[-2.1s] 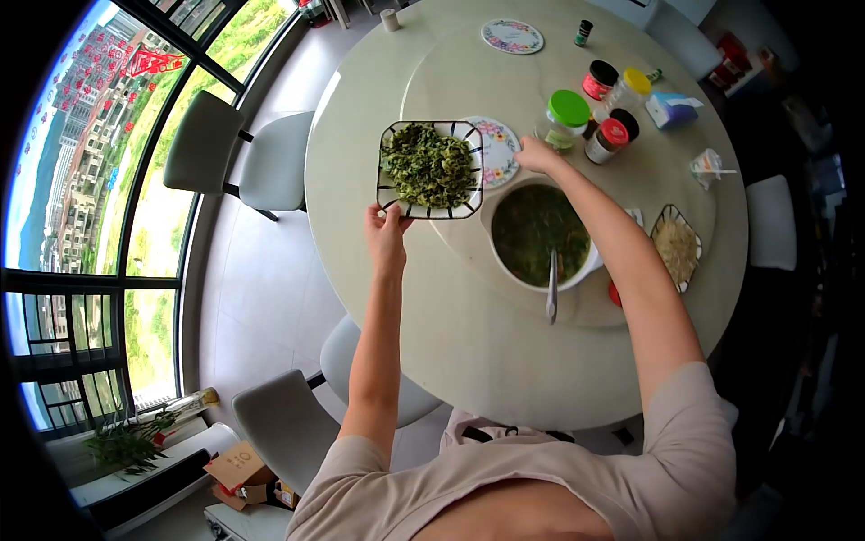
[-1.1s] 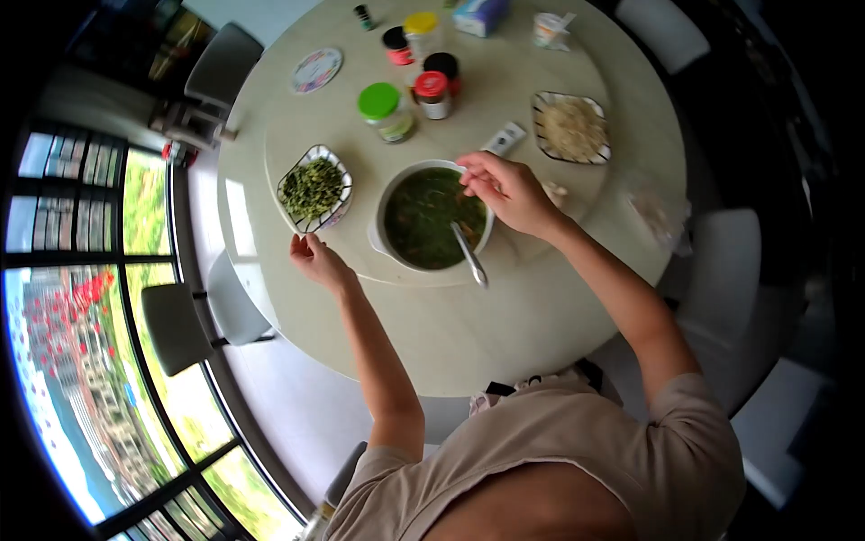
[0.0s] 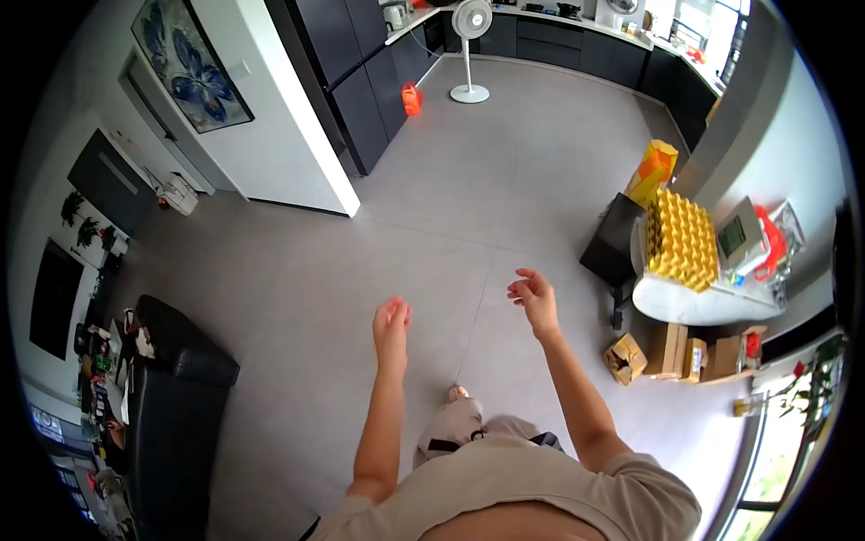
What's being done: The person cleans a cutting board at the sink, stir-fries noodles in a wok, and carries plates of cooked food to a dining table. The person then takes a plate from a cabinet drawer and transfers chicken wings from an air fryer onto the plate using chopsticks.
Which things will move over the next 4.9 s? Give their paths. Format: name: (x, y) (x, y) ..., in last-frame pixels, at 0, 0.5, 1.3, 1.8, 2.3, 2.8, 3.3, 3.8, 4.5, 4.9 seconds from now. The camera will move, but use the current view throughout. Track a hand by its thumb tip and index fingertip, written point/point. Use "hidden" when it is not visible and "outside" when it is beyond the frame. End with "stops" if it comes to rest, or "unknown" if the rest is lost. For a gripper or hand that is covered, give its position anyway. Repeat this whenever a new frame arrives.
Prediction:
dark dish rack drawer: (547, 53) (547, 53) (547, 53) (547, 53) (547, 53) (547, 53) (547, 53) (547, 53) (578, 12) (579, 9)
left hand: (398, 294)/(394, 286) (445, 91)/(445, 92) outside outside outside outside outside outside (575, 9)/(575, 11) (572, 8)/(571, 9)
right hand: (518, 271)/(515, 260) (549, 104)/(547, 100) outside outside outside outside outside outside/(594, 1) (586, 13)/(587, 14) (587, 14)/(588, 14)

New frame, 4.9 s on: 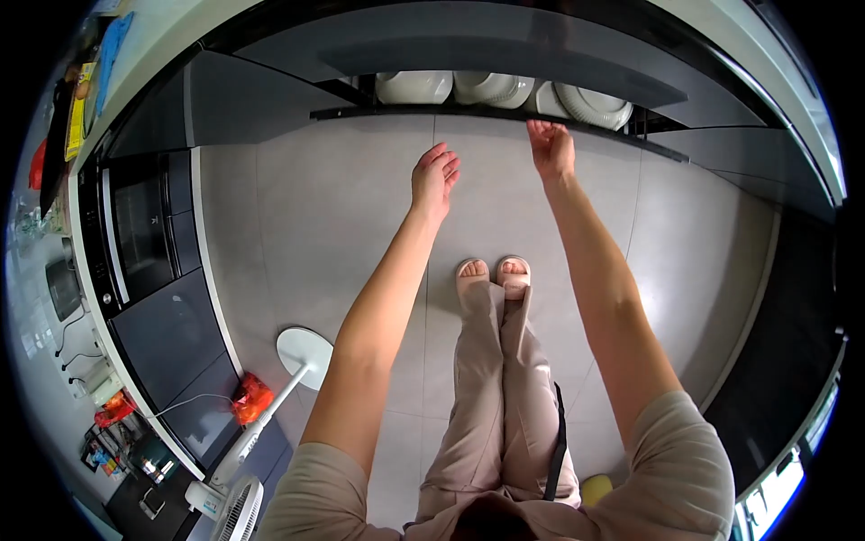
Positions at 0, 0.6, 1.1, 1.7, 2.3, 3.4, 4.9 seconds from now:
dark dish rack drawer: (497, 108) (501, 185) (510, 189) (505, 162) (397, 188) hidden hidden
white square plate with black stripes: hidden hidden hidden (493, 132) (210, 413) (142, 447) (146, 433)
pair of long brown chopsticks: (151, 423) (151, 423) (151, 423) (151, 423) (151, 423) (151, 423) (113, 433)
left hand: (445, 154)/(445, 145) (512, 145)/(480, 123) (494, 146)/(473, 131) (478, 147)/(480, 133) (248, 415)/(242, 385) (163, 453)/(167, 446) (160, 434)/(161, 431)
right hand: (547, 126)/(552, 126) (541, 209)/(542, 204) (540, 211)/(544, 204) (546, 169)/(542, 168) (342, 287)/(341, 275) (114, 391)/(114, 393) (106, 431)/(106, 431)

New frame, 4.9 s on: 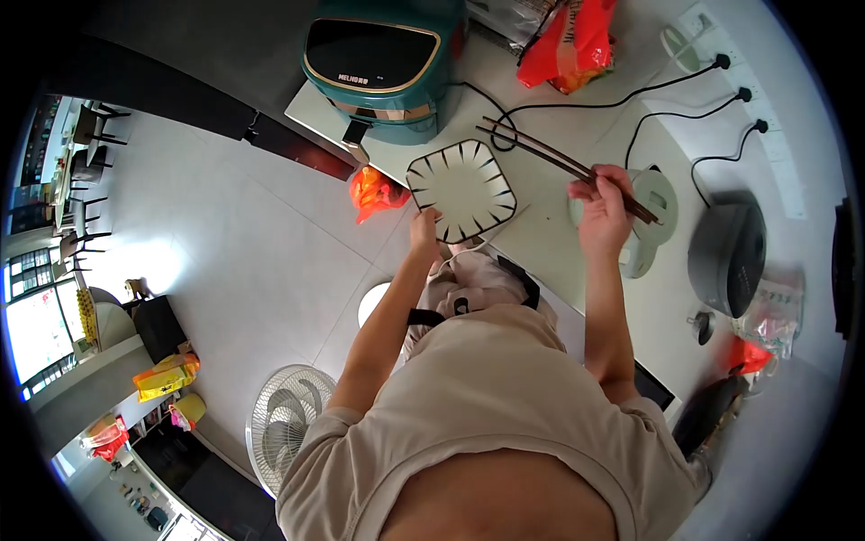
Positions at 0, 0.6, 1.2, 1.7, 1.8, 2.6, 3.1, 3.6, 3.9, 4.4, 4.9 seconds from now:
white square plate with black stripes: (461, 191) (490, 182) stops
pair of long brown chopsticks: (568, 165) (562, 178) (595, 218) (598, 242) (597, 244) (403, 276) (382, 315) (442, 254) (532, 201) (513, 219) (452, 222)
foil-lined air fryer basket: (378, 123) (378, 123) (380, 120) (373, 124) (372, 129) (368, 213) (383, 210) (395, 203) (394, 203) (391, 212) (397, 211)
glazed chicken wing: hidden hidden hidden hidden hidden hidden hidden (395, 198) (488, 144) (483, 172) (464, 193)
left hand: (435, 211)/(436, 210) (383, 169)/(370, 169) (352, 140)/(355, 146) (350, 124)/(360, 145) (348, 134)/(357, 155) (343, 287)/(352, 295) (356, 284)/(365, 296) (363, 278)/(371, 285) (363, 276)/(372, 286) (362, 283)/(371, 298) (366, 282)/(374, 298)
right hand: (601, 182)/(598, 171) (613, 203)/(608, 192) (613, 217)/(608, 206) (610, 236)/(607, 226) (610, 237)/(606, 227) (488, 219)/(477, 218) (448, 254)/(439, 248) (517, 206)/(500, 201) (580, 185)/(567, 176) (545, 201)/(538, 194) (487, 186)/(476, 184)

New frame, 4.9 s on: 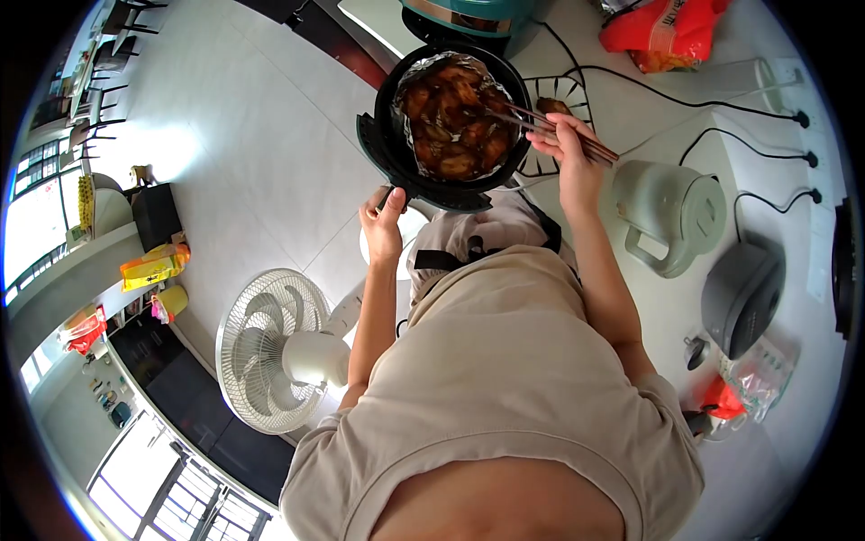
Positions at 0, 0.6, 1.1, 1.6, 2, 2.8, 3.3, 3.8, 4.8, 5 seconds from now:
pair of long brown chopsticks: (551, 131) (623, 150) (616, 155) (555, 165) (559, 148) (623, 177) (631, 182) (550, 134) (640, 174) (611, 178)
glazed chicken wing: (466, 95) (559, 91) (557, 108) stops
glazed chicken wing: (495, 100) (495, 100) (495, 100) hidden hidden (568, 123) (570, 147) stops
glazed chicken wing: hidden hidden hidden hidden hidden hidden (476, 127) (475, 136) (561, 119) (553, 141)
right hand: (564, 121)/(551, 117) (641, 157)/(629, 148) (624, 159)/(612, 151) (551, 156)/(547, 148) (563, 144)/(554, 136) (640, 184)/(627, 176) (634, 173)/(620, 164) (570, 118)/(554, 121) (667, 182)/(653, 174) (632, 176)/(621, 172)

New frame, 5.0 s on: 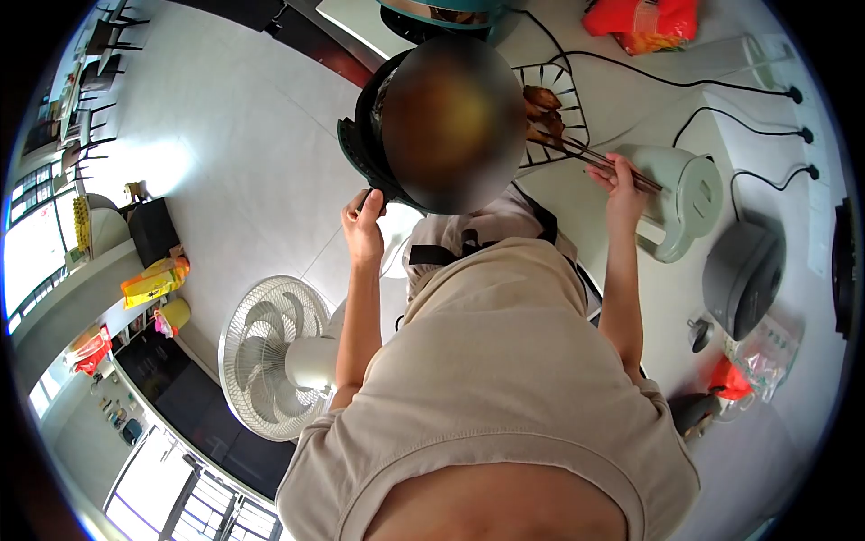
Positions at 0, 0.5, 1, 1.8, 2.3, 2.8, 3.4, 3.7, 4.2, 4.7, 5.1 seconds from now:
pair of long brown chopsticks: (601, 161) (542, 130) (523, 123) (612, 155) (577, 145) (483, 161) (617, 147) (619, 147) (510, 171) (509, 170) (524, 159)
glazed chicken wing: (429, 110) (429, 110) (430, 114) (539, 129) (509, 134) (509, 134) (509, 134) (509, 134) (509, 134) (509, 134) hidden
glazed chicken wing: (433, 170) (433, 170) (433, 170) (433, 170) (433, 170) (421, 179) (555, 99) stops
right hand: (623, 157)/(611, 155) (572, 125)/(555, 123) (550, 112)/(535, 113) (636, 152)/(622, 150) (601, 137)/(579, 134) (509, 140)/(494, 147) (646, 154)/(635, 151) (636, 146)/(625, 143) (506, 156)/(495, 159) (520, 164)/(509, 164) (516, 151)/(512, 152)

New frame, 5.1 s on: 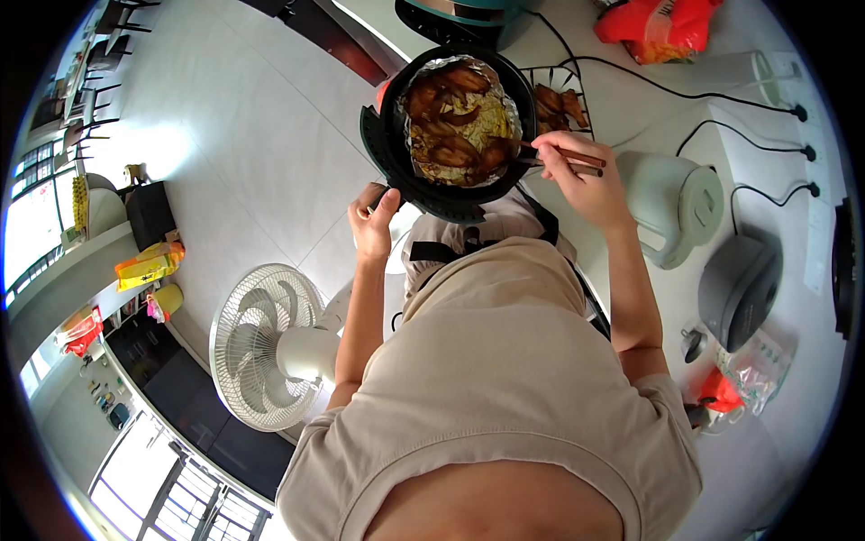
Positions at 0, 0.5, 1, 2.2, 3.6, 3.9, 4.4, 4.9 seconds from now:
pair of long brown chopsticks: (554, 156) (618, 168) (626, 135) (631, 147) (545, 126) (521, 108) (555, 128) (516, 148)
glazed chicken wing: (496, 154) (566, 133) (569, 109) hidden hidden hidden hidden hidden
right hand: (547, 148)/(542, 149) (622, 156)/(603, 153) (638, 126)/(625, 122) (648, 141)/(634, 137) (530, 107)/(515, 107) (537, 87)/(523, 94) (561, 111)/(543, 116) (513, 130)/(500, 133)

